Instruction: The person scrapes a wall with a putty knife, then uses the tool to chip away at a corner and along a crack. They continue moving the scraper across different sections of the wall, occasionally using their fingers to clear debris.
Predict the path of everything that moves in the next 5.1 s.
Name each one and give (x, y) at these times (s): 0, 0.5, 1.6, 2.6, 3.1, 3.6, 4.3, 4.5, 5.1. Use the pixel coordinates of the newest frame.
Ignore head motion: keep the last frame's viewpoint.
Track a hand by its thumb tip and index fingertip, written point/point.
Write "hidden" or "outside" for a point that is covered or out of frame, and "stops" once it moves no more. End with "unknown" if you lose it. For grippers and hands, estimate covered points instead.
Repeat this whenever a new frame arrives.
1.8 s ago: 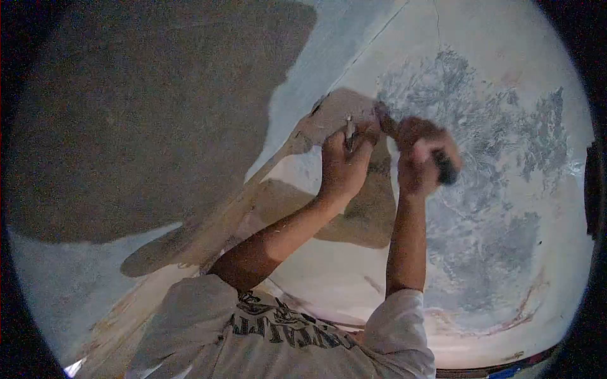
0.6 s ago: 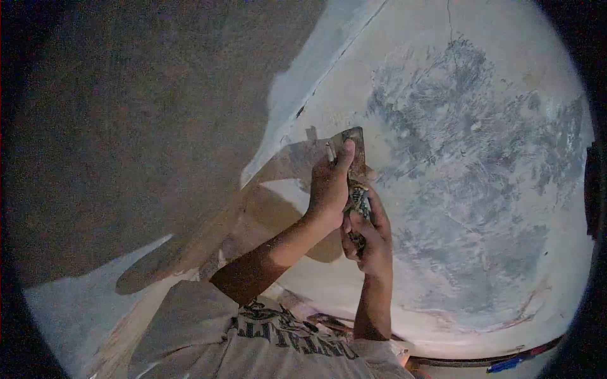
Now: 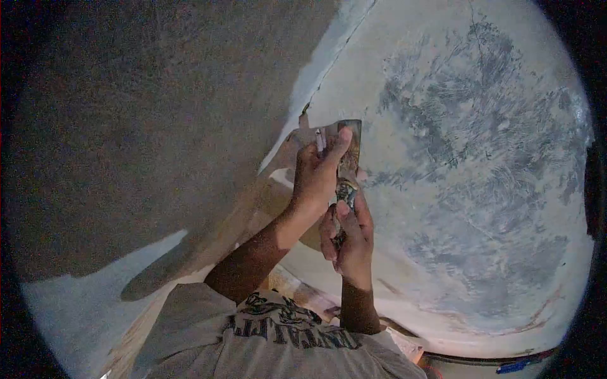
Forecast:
white cigarette: (320, 140) (322, 132) (326, 125) (328, 130) (322, 116) (325, 127) (317, 118) (317, 115) (319, 121)
left hand: (345, 126)/(349, 137) (352, 129)/(351, 143) (357, 126)/(357, 141) (359, 133)/(356, 145) (356, 122)/(350, 134) (353, 120)/(347, 129) (348, 126)/(341, 129) (345, 126)/(331, 119) (352, 131)/(338, 118)
right hand: (342, 201)/(339, 178) (337, 195)/(331, 180) (344, 189)/(333, 187) (347, 201)/(337, 202) (345, 194)/(337, 191) (337, 202)/(336, 196) (322, 199)/(324, 188) (323, 200)/(323, 189) (324, 201)/(326, 193)

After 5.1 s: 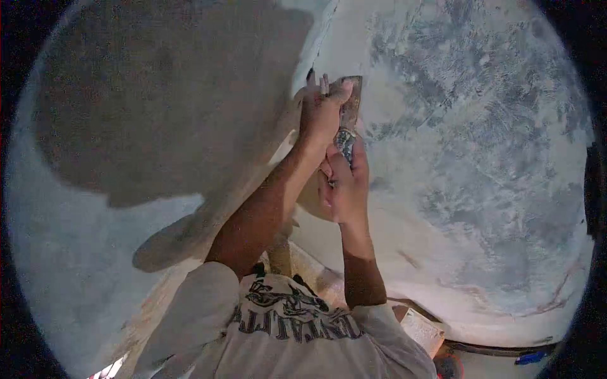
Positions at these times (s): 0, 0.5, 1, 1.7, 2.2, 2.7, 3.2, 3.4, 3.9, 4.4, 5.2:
white cigarette: (323, 84) (326, 88) (324, 86) (326, 91) (324, 86) (330, 90) (327, 89) (328, 85) (330, 95) (330, 88) (334, 86)
left hand: (352, 88)/(342, 82) (350, 86)/(349, 95) (350, 83)/(345, 95) (349, 85)/(346, 99) (352, 84)/(344, 92) (352, 82)/(351, 97) (353, 90)/(347, 97) (349, 82)/(342, 85) (350, 86)/(351, 100) (356, 91)/(341, 89) (353, 81)/(355, 90)
right hand: (332, 147)/(333, 140) (330, 146)/(330, 143) (327, 143)/(328, 138) (327, 145)/(329, 140) (326, 144)/(328, 137) (332, 144)/(332, 138) (332, 150)/(331, 147) (332, 145)/(331, 140) (337, 149)/(337, 146) (333, 144)/(331, 144) (348, 141)/(342, 151)

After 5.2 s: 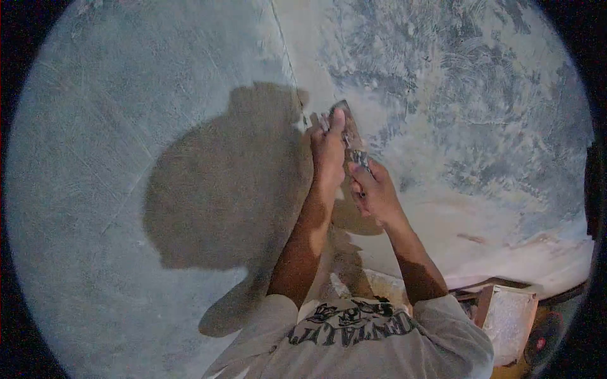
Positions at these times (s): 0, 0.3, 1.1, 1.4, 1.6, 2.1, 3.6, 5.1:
metal putty knife with dark handle: (356, 152) (356, 153) (358, 152) (352, 149) (359, 156) (348, 139) (496, 212) hidden
left hand: (335, 110)/(343, 116) (334, 110)/(342, 118) (336, 103)/(335, 105) (335, 103)/(341, 113) (344, 113)/(348, 121) (330, 99)/(334, 108) (502, 223)/(495, 218) unknown
right hand: (351, 162)/(351, 172) (351, 162)/(350, 172) (348, 165)/(350, 173) (344, 165)/(345, 174) (353, 172)/(355, 180) (346, 159)/(348, 169) (493, 232)/(489, 246) unknown

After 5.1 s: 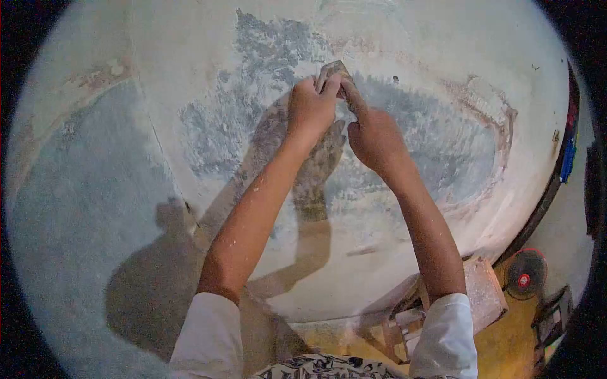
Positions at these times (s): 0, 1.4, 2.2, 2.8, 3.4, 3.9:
metal putty knife with dark handle: (353, 97) (380, 82) (396, 77) (379, 83) (375, 91) (363, 91)
white cigarette: (315, 81) (335, 62) (364, 65) (329, 65) (322, 65) (313, 60)
left hand: (338, 76)/(329, 94) (353, 62)/(354, 78) (376, 78)/(374, 67) (346, 64)/(350, 70) (340, 60)/(337, 67) (333, 56)/(325, 69)
right hand: (356, 127)/(349, 84) (398, 102)/(389, 87) (416, 92)/(412, 89) (402, 106)/(400, 99) (405, 115)/(400, 81) (393, 111)/(382, 83)

